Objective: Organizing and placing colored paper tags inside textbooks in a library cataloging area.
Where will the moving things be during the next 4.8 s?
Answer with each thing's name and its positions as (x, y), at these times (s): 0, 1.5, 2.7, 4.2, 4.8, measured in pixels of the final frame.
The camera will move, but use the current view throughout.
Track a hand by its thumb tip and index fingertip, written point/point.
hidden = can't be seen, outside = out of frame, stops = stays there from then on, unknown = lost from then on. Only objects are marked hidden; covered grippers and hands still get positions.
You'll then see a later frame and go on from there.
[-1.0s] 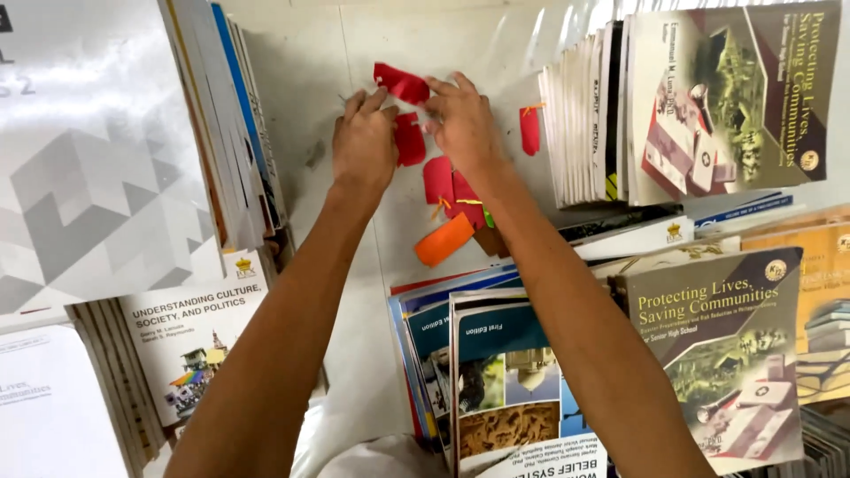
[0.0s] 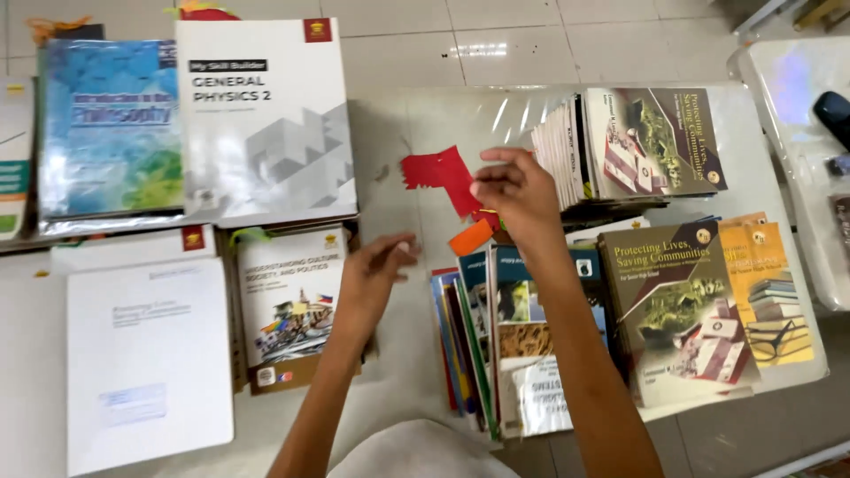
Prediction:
red paper tag: (460, 190) (130, 280) (253, 260) stops
Protecting Lives, Saving Communities textbook: (149, 361) (149, 361) (138, 386) (338, 323) (318, 330)
left hand: (401, 247)/(409, 238) (81, 355)/(78, 322) outside (254, 411)/(251, 364) (247, 472)/(241, 422)
right hand: (472, 192)/(479, 161) (89, 302)/(100, 299) (169, 337)/(180, 332) (390, 334)/(399, 321) (369, 356)/(391, 338)

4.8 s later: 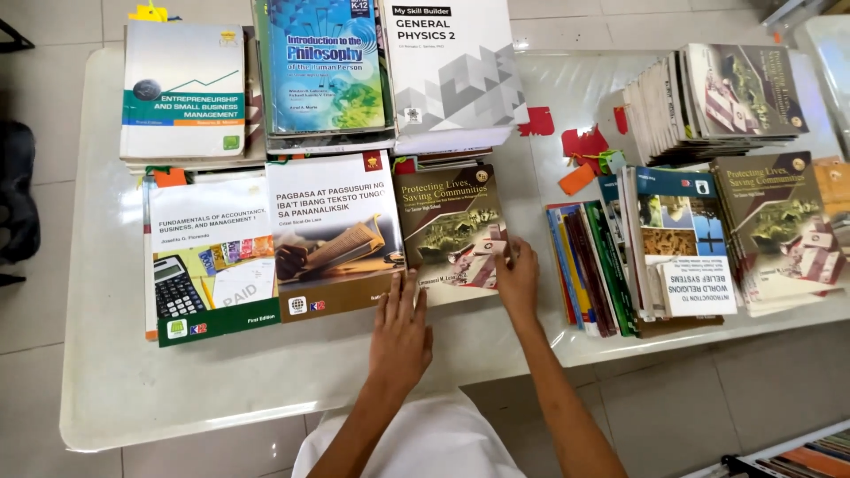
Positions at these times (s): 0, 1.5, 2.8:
left hand: (427, 329)/(420, 289) (588, 334)/(593, 320) (631, 265)/(617, 268)
right hand: (497, 255)/(513, 241) (707, 320)/(699, 308) (692, 285)/(706, 259)

